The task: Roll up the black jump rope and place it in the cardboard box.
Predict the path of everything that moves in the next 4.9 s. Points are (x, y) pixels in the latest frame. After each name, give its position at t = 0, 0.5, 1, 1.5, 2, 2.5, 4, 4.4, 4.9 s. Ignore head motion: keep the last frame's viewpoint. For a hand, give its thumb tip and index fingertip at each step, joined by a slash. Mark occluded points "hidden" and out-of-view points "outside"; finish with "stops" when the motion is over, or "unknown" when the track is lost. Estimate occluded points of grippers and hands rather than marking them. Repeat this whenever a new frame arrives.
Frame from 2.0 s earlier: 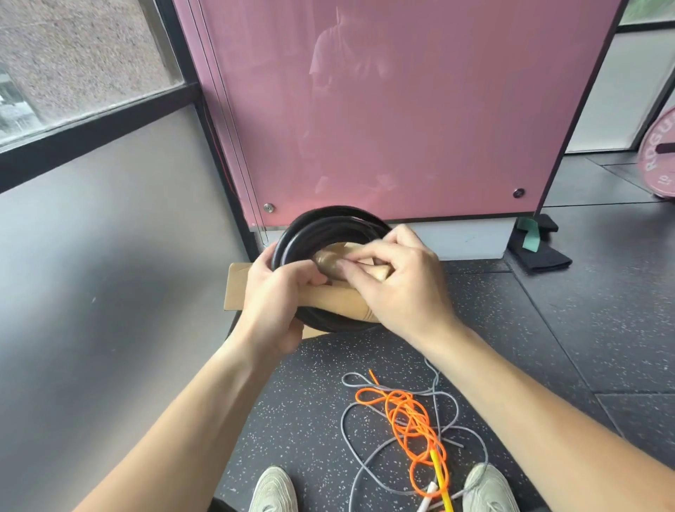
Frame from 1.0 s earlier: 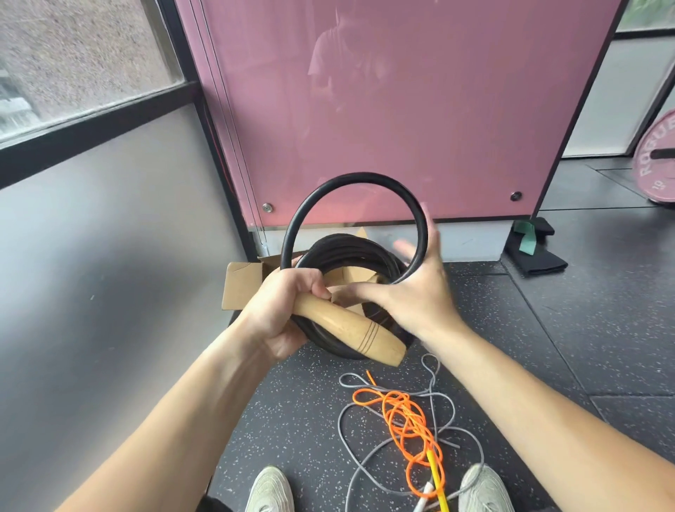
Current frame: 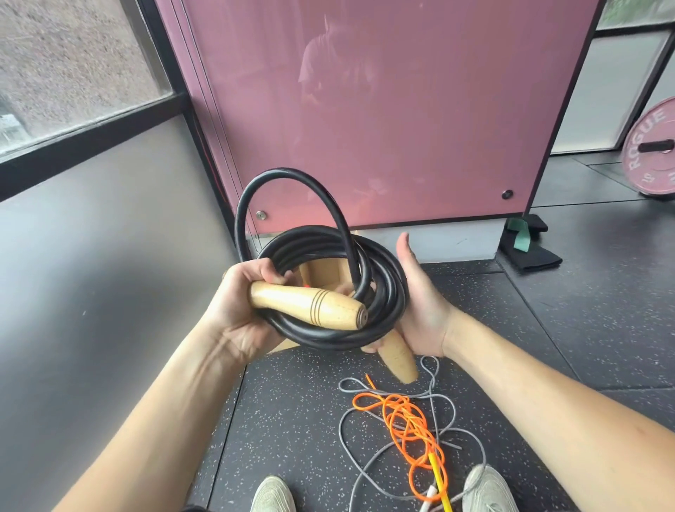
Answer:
black jump rope with wooden handles: (327, 287) (283, 271) (325, 285) (319, 280) (344, 284) (356, 314) (348, 292) (355, 286) (327, 304)
left hand: (291, 286)/(297, 268) (251, 271)/(256, 257) (315, 297)/(310, 256) (309, 296)/(306, 258) (335, 317)/(333, 261) (332, 317)/(345, 303) (311, 297)/(313, 287) (321, 297)/(315, 292) (293, 303)/(294, 297)
right hand: (396, 232)/(327, 299) (399, 268)/(387, 285) (344, 302)/(345, 305) (334, 290)/(356, 314) (348, 268)/(396, 261) (355, 301)/(360, 303) (411, 274)/(381, 269) (427, 249)/(389, 259) (345, 275)/(333, 288)

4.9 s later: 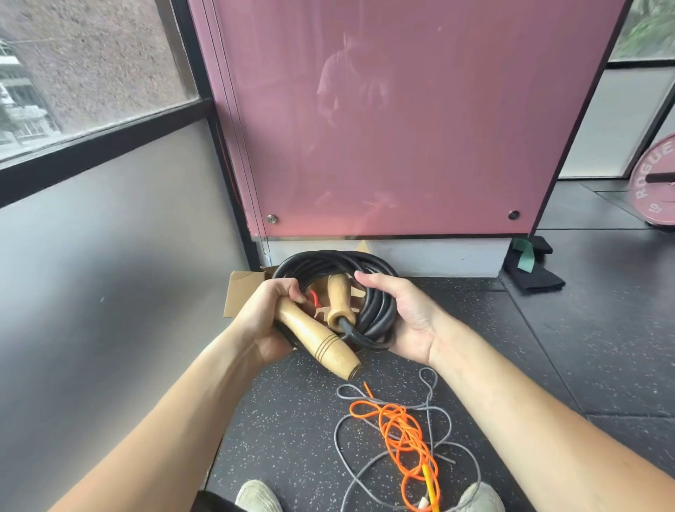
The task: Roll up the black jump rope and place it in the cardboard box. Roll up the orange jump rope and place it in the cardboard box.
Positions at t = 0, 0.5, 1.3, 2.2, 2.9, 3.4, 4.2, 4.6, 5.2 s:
black jump rope with wooden handles: (337, 306) (330, 295) (312, 290) (328, 290) (323, 281) (336, 296) (330, 291) (336, 293) (336, 293)
orange jump rope: (401, 433) (401, 433) (401, 433) (401, 433) (401, 433) (401, 433) (401, 433) (401, 433) (401, 461)
left hand: (305, 303)/(306, 297) (307, 291)/(307, 290) (297, 285)/(300, 281) (307, 286)/(315, 287) (312, 279)/(313, 287) (330, 304)/(318, 297) (329, 302)/(325, 308) (340, 315)/(341, 316) (380, 424)/(380, 405)
right hand: (356, 280)/(344, 291) (334, 278)/(346, 272) (317, 316)/(320, 289) (330, 272)/(335, 279) (324, 266)/(329, 273) (322, 291)/(321, 287) (343, 292)/(342, 291) (354, 306)/(349, 309) (390, 433)/(398, 420)

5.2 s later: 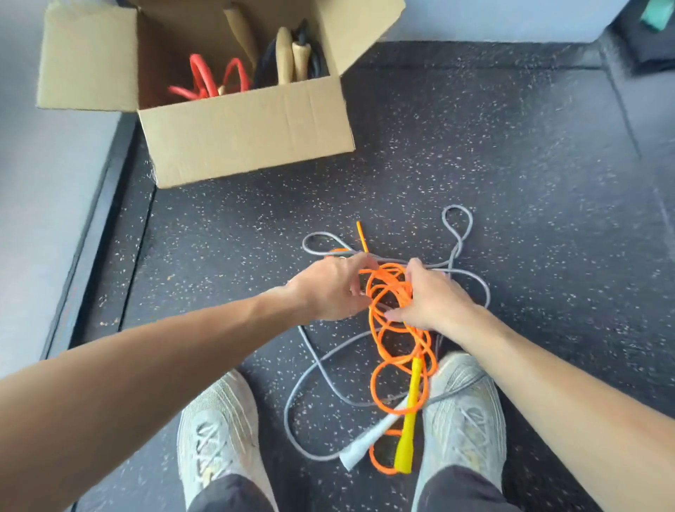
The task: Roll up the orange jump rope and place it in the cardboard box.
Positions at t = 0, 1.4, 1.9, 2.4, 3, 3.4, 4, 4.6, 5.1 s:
orange jump rope: (392, 311) outside outside (350, 105) outside outside (316, 101) outside outside

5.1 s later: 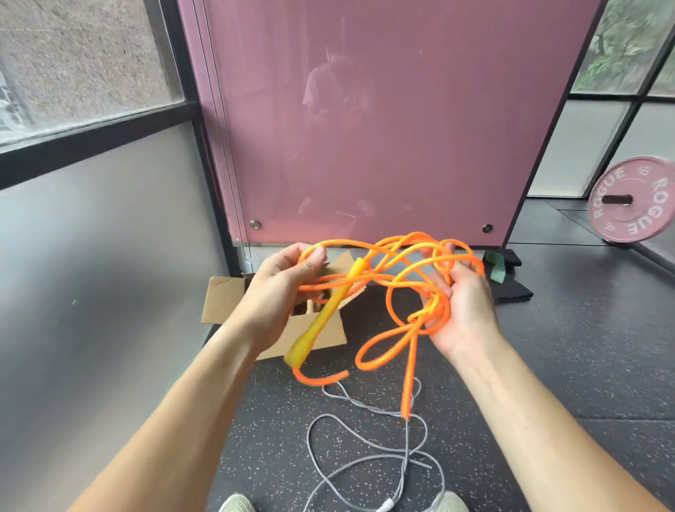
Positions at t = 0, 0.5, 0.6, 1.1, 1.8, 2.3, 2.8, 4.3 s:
orange jump rope: (417, 277) (448, 287) (439, 287) (373, 296) (402, 338) (353, 305) (370, 333) (334, 318)
yellow jump rope handle: (325, 314) (365, 304) (372, 298) (325, 251) (324, 294) (292, 383) hidden (311, 304)
left hand: (333, 256)/(327, 266) (353, 361)/(349, 304) (371, 351)/(350, 298) (299, 245)/(288, 281) (333, 278)/(308, 292) (291, 257)/(302, 278) (345, 263)/(337, 288) (261, 246)/(276, 261)
right hand: (436, 254)/(443, 253) (452, 284)/(449, 274) (448, 282)/(448, 276) (396, 298)/(411, 286) (421, 308)/(434, 308) (394, 291)/(404, 318) (381, 289)/(380, 272) (361, 282)/(364, 297)

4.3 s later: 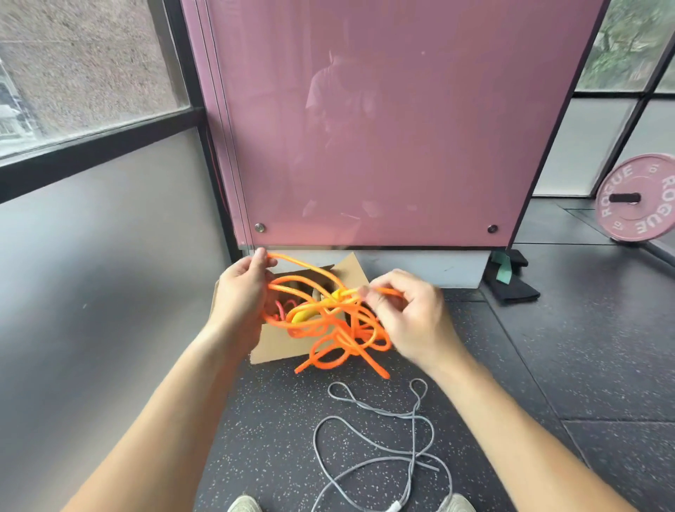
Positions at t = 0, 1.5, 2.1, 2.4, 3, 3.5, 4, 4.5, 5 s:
orange jump rope: (340, 320) (378, 321) (319, 341) (321, 321) (334, 309) (351, 354) (330, 366) (334, 300) (363, 296)
yellow jump rope handle: (316, 306) (312, 289) (268, 258) (256, 294) (314, 394) stops
left hand: (267, 250)/(281, 264) (295, 269)/(306, 298) (262, 251)/(280, 268) (241, 239)/(281, 266) (290, 258)/(303, 275) (357, 303)/(355, 302) (352, 298)/(345, 318) (256, 255)/(266, 274) (248, 275)/(256, 287)
right hand: (365, 284)/(369, 298) (533, 268)/(514, 276) (332, 336)/(331, 353) (350, 308)/(348, 312) (365, 298)/(383, 300) (354, 314)/(349, 302) (347, 296)/(347, 303) (482, 242)/(459, 263) (524, 240)/(491, 242)

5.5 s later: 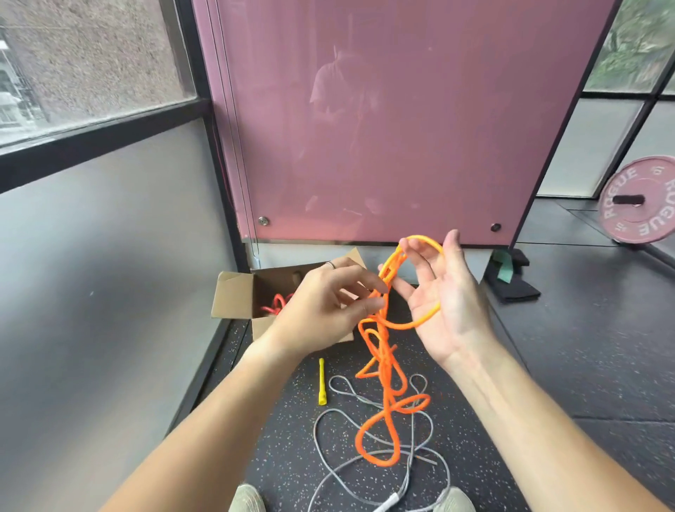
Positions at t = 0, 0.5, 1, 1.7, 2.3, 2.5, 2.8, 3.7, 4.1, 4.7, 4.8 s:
orange jump rope: (383, 348) (388, 373) (398, 309) (345, 391) (354, 406) (352, 406) (338, 314) (369, 363) (353, 381) (337, 308) (339, 305)
left hand: (387, 309)/(386, 293) (339, 261)/(349, 248) (251, 254)/(263, 265) (338, 271)/(350, 278) (372, 292)/(353, 275) (349, 284)/(351, 286) (265, 247)/(281, 252) (324, 277)/(313, 255) (369, 299)/(369, 302) (244, 252)/(255, 254) (250, 253)/(260, 258)
right hand: (449, 229)/(414, 241) (356, 300)/(347, 313) (512, 257)/(495, 262) (358, 299)/(351, 299) (372, 291)/(369, 297) (377, 282)/(378, 288) (454, 257)/(443, 254) (382, 268)/(384, 259) (371, 276)/(376, 251) (424, 296)/(421, 268) (434, 271)/(433, 275)

